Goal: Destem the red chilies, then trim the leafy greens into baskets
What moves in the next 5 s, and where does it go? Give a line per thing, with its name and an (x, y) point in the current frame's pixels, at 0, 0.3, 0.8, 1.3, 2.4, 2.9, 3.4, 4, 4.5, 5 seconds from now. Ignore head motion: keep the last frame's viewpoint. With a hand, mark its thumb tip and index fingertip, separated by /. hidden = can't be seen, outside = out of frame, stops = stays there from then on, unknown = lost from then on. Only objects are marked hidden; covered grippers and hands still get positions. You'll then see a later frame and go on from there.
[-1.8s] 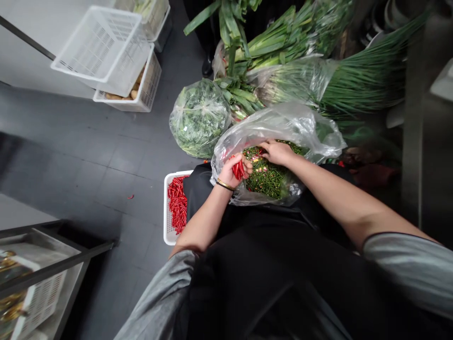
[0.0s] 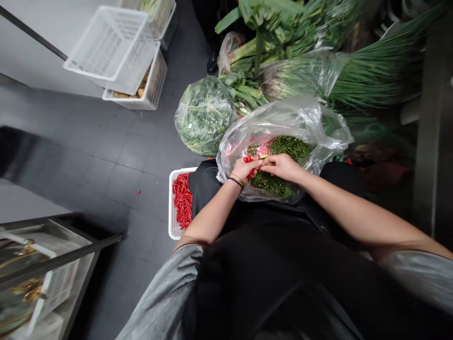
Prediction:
handful of red chilies: (251, 166) (241, 166) (247, 166) (247, 167) (244, 169) (235, 168) (240, 169) (257, 167) (233, 161) (236, 164)
left hand: (264, 160)/(257, 162) (249, 156)/(247, 159) (255, 160)/(254, 157) (258, 161)/(254, 159) (243, 175)/(237, 158) (248, 163)/(245, 158) (256, 164)/(249, 163) (270, 169)/(265, 166) (243, 151)/(238, 152) (250, 158)/(244, 156)
right hand: (263, 166)/(264, 166) (257, 152)/(257, 154) (255, 167)/(257, 174) (260, 175)/(264, 181) (241, 163)/(236, 158) (271, 152)/(271, 155) unknown

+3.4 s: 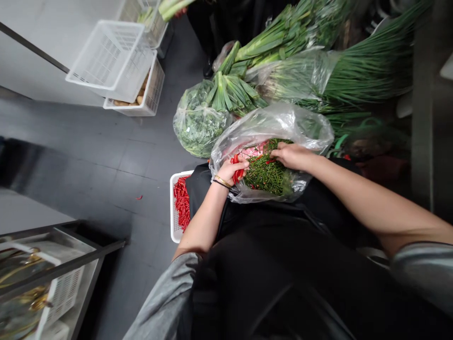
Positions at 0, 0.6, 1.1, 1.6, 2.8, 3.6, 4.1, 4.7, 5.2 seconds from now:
clear plastic bag of chilies and green stems: (272, 153) (272, 153) (272, 153) (272, 153) (272, 153) (306, 133) (266, 152) (267, 149) (267, 149)
handful of red chilies: (237, 170) (254, 168) (230, 163) (234, 165) (180, 199) hidden hidden hidden hidden
handful of red chilies: hidden hidden hidden hidden hidden hidden hidden (264, 173) (256, 156)
left hand: (252, 164)/(246, 164) (266, 169)/(262, 166) (239, 152)/(234, 153) (246, 159)/(241, 158) (184, 192)/(180, 193) (246, 123)/(248, 118) (274, 190)/(274, 176) (276, 178)/(267, 181) (262, 153)/(258, 160)

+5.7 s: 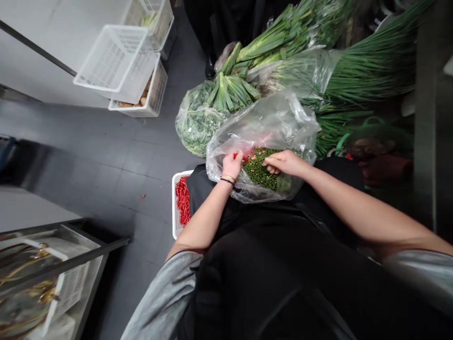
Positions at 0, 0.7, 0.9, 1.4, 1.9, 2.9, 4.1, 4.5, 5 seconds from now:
clear plastic bag of chilies and green stems: (263, 149) (260, 155) (267, 132) (264, 160) (271, 161) (271, 157) stops
handful of red chilies: (252, 155) (246, 157) (243, 158) hidden hidden (253, 170) hidden (253, 164) (237, 165)
right hand: (263, 161)/(263, 166) (271, 208)/(273, 208) (292, 193)/(301, 199) (279, 191)/(277, 195) (268, 152)/(267, 146) (269, 179)/(274, 183) (265, 166)/(266, 168) (262, 165)/(265, 166) (260, 171)/(261, 172)

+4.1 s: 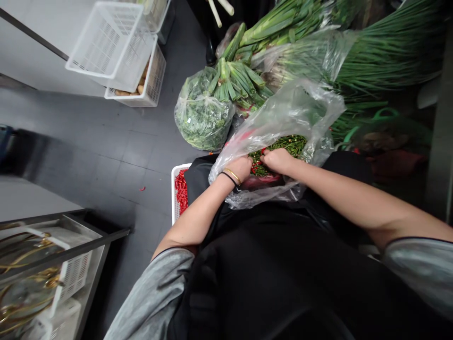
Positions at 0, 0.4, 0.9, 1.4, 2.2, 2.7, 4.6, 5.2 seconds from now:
handful of red chilies: hidden (255, 158) (239, 159) (244, 150) (239, 155) (250, 155) hidden hidden
left hand: (247, 164)/(250, 164) (264, 162)/(265, 161) (245, 147)/(247, 154) (255, 151)/(254, 158) (253, 161)/(257, 160) (266, 154)/(257, 161) (239, 171)/(239, 166) (236, 176)/(237, 175)
right hand: (267, 161)/(269, 162) (265, 159)/(268, 161) (262, 165)/(263, 167) (261, 167)/(262, 167) (261, 164)/(272, 166) (265, 167)/(271, 168) (245, 172)/(242, 169) (276, 181)/(274, 182)

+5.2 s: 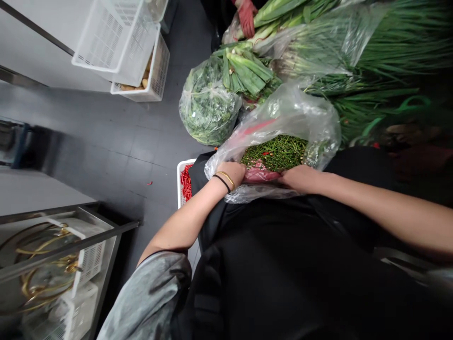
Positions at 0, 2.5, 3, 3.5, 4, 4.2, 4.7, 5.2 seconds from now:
clear plastic bag of chilies and green stems: (276, 145) (272, 137) (292, 132) (300, 139) (309, 146) stops
handful of red chilies: hidden (275, 173) (283, 192) (267, 154) (269, 144) (262, 144) (258, 146) (264, 152)
left hand: (241, 172)/(242, 171) (276, 176)/(276, 175) (283, 194)/(283, 193) (283, 160)/(273, 158) (284, 146)/(274, 143) (275, 144)/(268, 143) (274, 148)/(266, 146) (283, 155)/(277, 155)
right hand: (283, 178)/(280, 178) (364, 81)/(345, 77) unknown

